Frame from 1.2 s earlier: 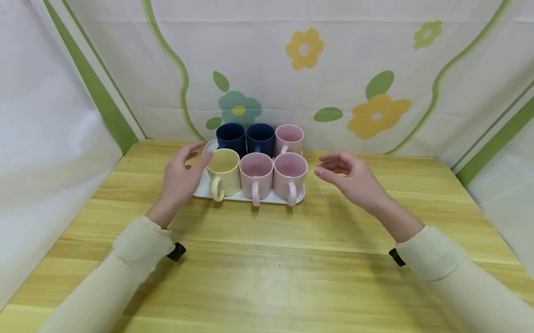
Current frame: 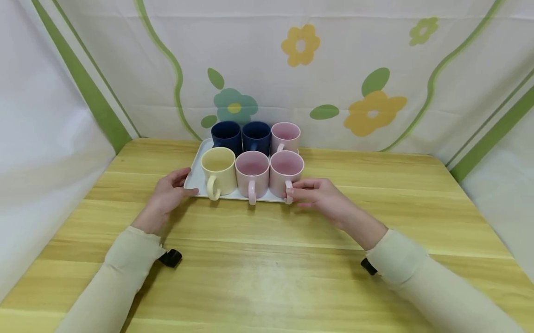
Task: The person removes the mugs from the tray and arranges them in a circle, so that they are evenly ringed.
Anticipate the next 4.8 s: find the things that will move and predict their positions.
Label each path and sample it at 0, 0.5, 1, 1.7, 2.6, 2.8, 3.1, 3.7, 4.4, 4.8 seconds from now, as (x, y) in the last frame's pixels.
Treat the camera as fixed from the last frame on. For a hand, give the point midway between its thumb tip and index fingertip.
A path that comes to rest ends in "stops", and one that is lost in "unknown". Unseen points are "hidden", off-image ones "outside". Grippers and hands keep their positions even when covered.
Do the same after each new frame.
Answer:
pink mug: (286, 174) (286, 174) (286, 173) (287, 174) (299, 167) (311, 161) (328, 156) (349, 149) (354, 149) (354, 150)
right hand: (287, 192) (283, 191) (280, 188) (283, 190) (303, 187) (312, 180) (328, 172) (349, 162) (356, 159) (356, 159)

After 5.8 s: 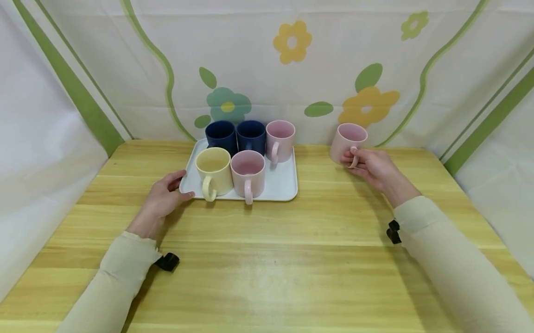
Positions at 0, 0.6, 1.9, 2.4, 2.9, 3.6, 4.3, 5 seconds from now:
right hand: (349, 151) (347, 150) (331, 147) (297, 161) (275, 172) (252, 193) (238, 198) (241, 190)

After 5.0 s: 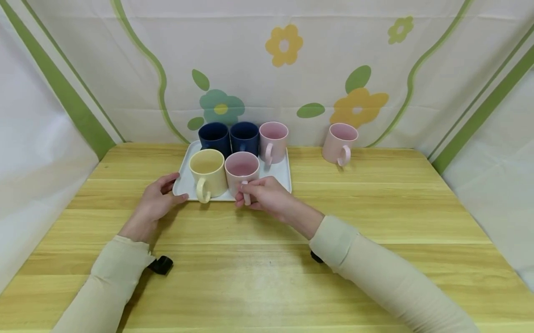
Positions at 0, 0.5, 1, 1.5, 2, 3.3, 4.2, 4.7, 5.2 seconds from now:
pink mug: (242, 174) (245, 174) (250, 176) (259, 173) (284, 169) (369, 160) stops
right hand: (235, 191) (245, 191) (256, 193) (270, 191) (296, 184) (389, 176) (386, 171) (385, 168) (384, 167)

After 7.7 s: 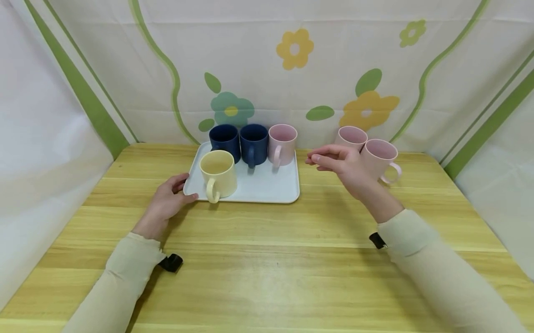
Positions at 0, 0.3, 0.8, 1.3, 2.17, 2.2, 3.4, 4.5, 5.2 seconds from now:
yellow mug: (219, 174) (219, 174) (219, 174) (219, 174) (219, 174) (219, 174) (217, 171) (221, 171) (247, 162)
right hand: (312, 156) (297, 160) (277, 164) (252, 171) (224, 183) (222, 184) (197, 195) (216, 186) (239, 180)

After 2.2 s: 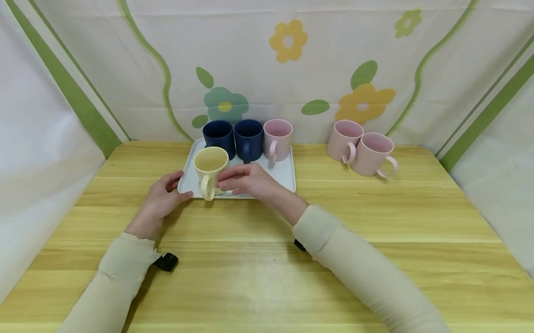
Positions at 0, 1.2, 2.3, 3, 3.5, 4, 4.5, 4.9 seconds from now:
yellow mug: (212, 169) (211, 169) (216, 168) (242, 159) (271, 151) (294, 146) (316, 147) (319, 149)
right hand: (217, 182) (191, 194) (211, 184) (234, 177) (257, 168) (281, 157) (299, 151) (304, 150)

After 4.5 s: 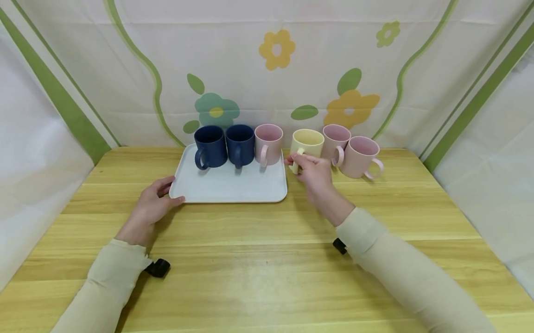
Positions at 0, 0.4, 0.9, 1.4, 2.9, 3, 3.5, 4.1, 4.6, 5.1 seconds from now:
right hand: (290, 154) (295, 153) (294, 155) (295, 156) (289, 153) (284, 153) (269, 154) (267, 155) (262, 155) (255, 152)

